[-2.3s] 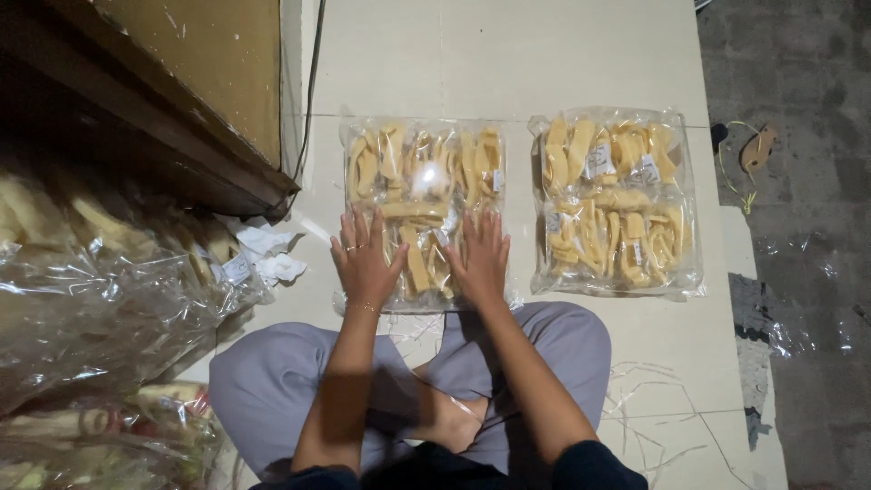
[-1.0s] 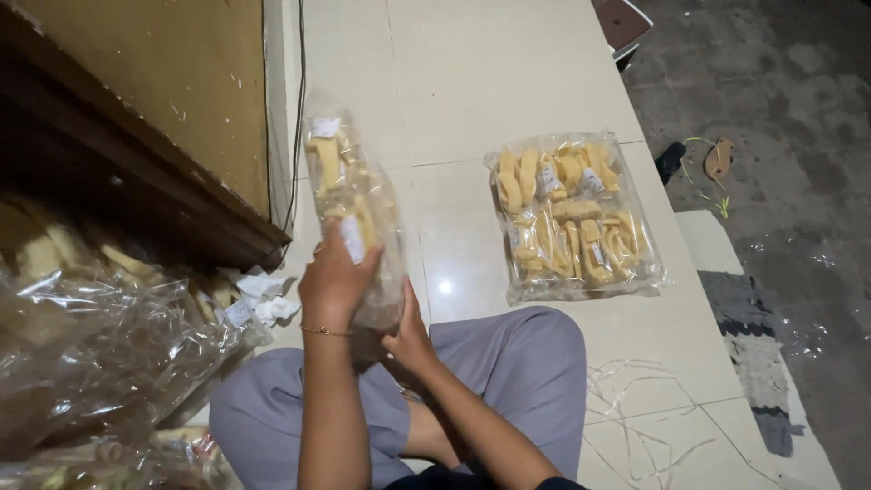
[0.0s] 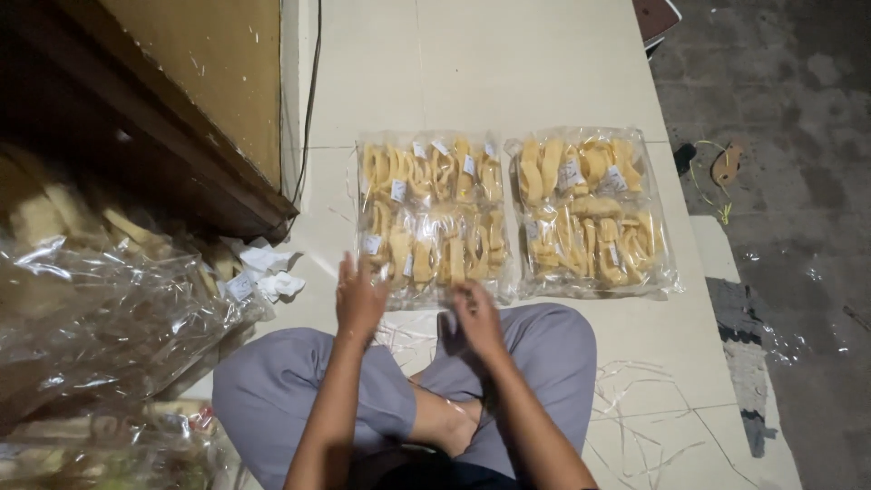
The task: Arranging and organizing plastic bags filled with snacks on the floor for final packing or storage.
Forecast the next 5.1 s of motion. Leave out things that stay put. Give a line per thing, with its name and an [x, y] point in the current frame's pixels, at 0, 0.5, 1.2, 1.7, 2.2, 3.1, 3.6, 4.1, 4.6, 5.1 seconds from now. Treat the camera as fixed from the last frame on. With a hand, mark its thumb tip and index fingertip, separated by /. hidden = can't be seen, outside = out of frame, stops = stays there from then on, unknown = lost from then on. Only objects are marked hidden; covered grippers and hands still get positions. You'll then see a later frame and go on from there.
clear bag of yellow snacks: [431, 218] [420, 234] stops
left hand: [387, 278]/[370, 259] [366, 288]/[342, 270] [370, 274]/[332, 267] [367, 271]/[331, 264] [373, 269]/[344, 253] [422, 279]/[411, 246] [426, 257]/[412, 226] [429, 247]/[414, 217] [425, 249]/[407, 218] [375, 256]/[344, 253]
right hand: [452, 297]/[452, 284] [461, 264]/[475, 241] [449, 223]/[449, 217] [547, 273]/[541, 261] [594, 298]/[593, 295] [431, 272]/[446, 239] [430, 250]/[447, 220] [429, 242]/[443, 214] [434, 241]/[448, 213] [476, 267]/[499, 243]

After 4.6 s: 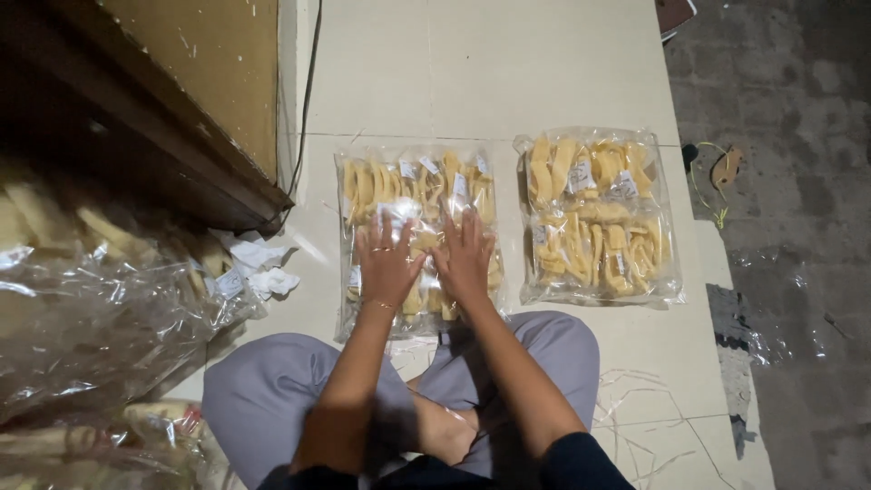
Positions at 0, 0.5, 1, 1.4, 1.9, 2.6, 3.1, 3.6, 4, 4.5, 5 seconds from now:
clear bag of yellow snacks: [419, 237] [416, 242] [414, 243] [415, 243] [414, 242] [413, 244] [394, 246] [405, 237] [424, 235] [424, 249] [422, 251]
left hand: [424, 254]/[406, 220] [370, 259]/[337, 253] [368, 264]/[345, 262] [366, 264]/[345, 261] [366, 265]/[343, 261] [367, 265]/[344, 260] [344, 262]/[321, 250] [373, 273]/[362, 237] [396, 255]/[387, 237] [385, 261]/[375, 232] [387, 252]/[385, 218]
right hand: [433, 246]/[449, 217] [476, 274]/[501, 250] [472, 271]/[497, 251] [472, 271]/[496, 252] [472, 271]/[495, 252] [462, 282]/[486, 256] [441, 286]/[465, 257] [453, 285]/[451, 269] [462, 267]/[459, 237] [467, 272]/[462, 239] [457, 264]/[456, 233]

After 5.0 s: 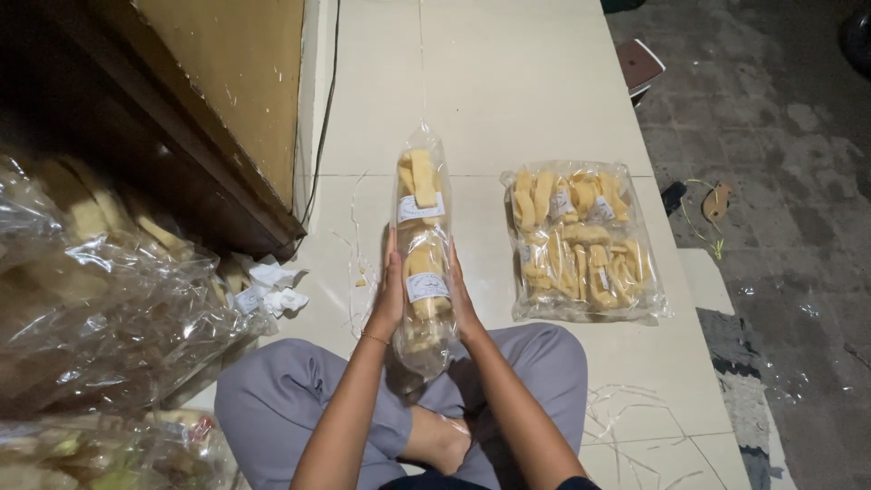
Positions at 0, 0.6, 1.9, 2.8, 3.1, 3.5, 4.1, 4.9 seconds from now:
left hand: [392, 245]/[391, 223] [408, 235]/[406, 208] [427, 292]/[407, 267] [434, 297]/[422, 267] [421, 303]/[407, 273] [389, 299]/[350, 284] [384, 297]/[344, 288] [370, 289]/[347, 292]
right hand: [454, 262]/[453, 238] [457, 250]/[452, 224] [517, 299]/[507, 287] [444, 296]/[461, 270] [446, 297]/[461, 271] [420, 349]/[419, 343] [424, 329]/[417, 342] [462, 282]/[487, 297]

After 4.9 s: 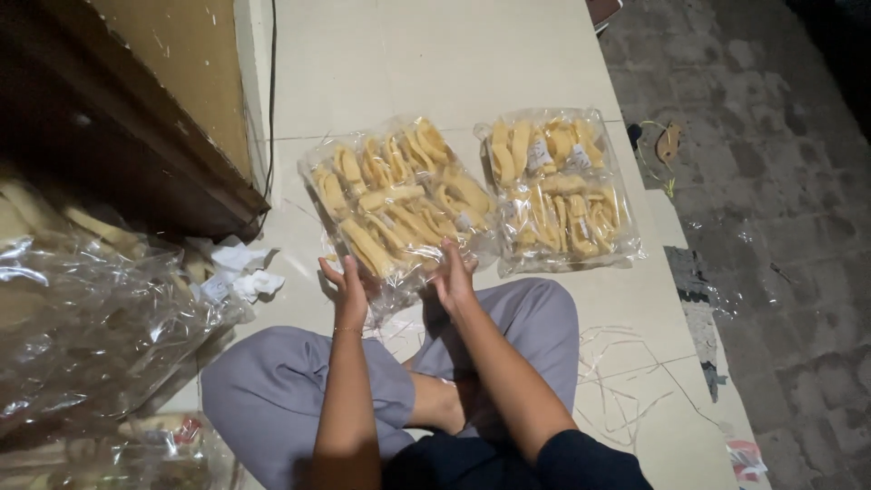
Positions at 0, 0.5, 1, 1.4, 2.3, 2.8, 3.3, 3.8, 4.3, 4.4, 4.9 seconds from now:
clear bag of yellow snacks: [396, 208] [404, 196] [521, 134] [574, 171] [572, 155] stops
bunch of thin pink plastic strips: [395, 327] [395, 327] [395, 327] [395, 327] [346, 286] [417, 251] [426, 240] stops
left hand: [349, 255]/[322, 260] [346, 255]/[321, 260] [349, 262]/[321, 264] [356, 270]/[329, 266] [298, 286]/[296, 262] [321, 280]/[312, 272] [336, 278]/[327, 274] [338, 276]/[331, 273] stops
right hand: [444, 240]/[468, 254] [460, 229]/[460, 231] [571, 202]/[560, 207] [607, 221]/[596, 226] [366, 327]/[363, 304] [426, 281]/[403, 260] [397, 325]/[390, 318] [409, 289]/[406, 290] [464, 243]/[459, 230] [443, 234]/[439, 217] [318, 225]/[318, 202]

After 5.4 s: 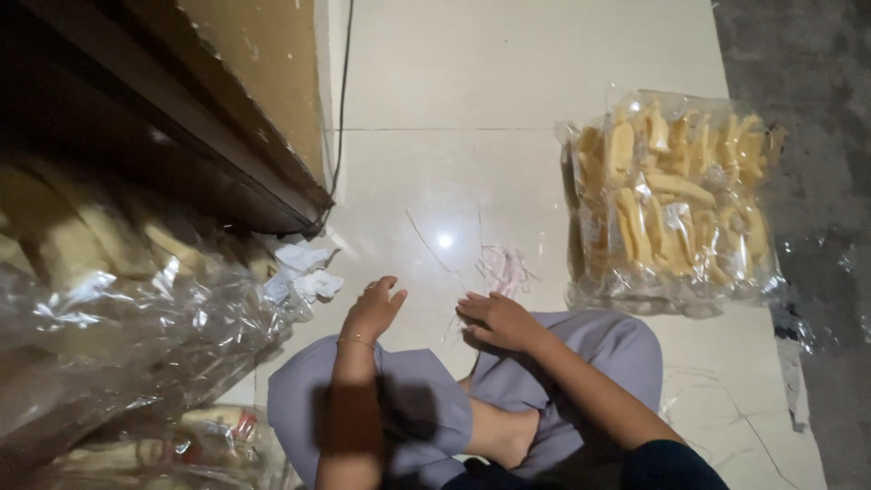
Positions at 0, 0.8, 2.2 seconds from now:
bunch of thin pink plastic strips: [502, 269] [427, 312] [484, 297]
left hand: [402, 291]/[392, 282] [403, 289]/[393, 281] [462, 311]/[470, 295]
right hand: [472, 325]/[458, 307] [435, 325]/[437, 307] [498, 284]/[490, 300]

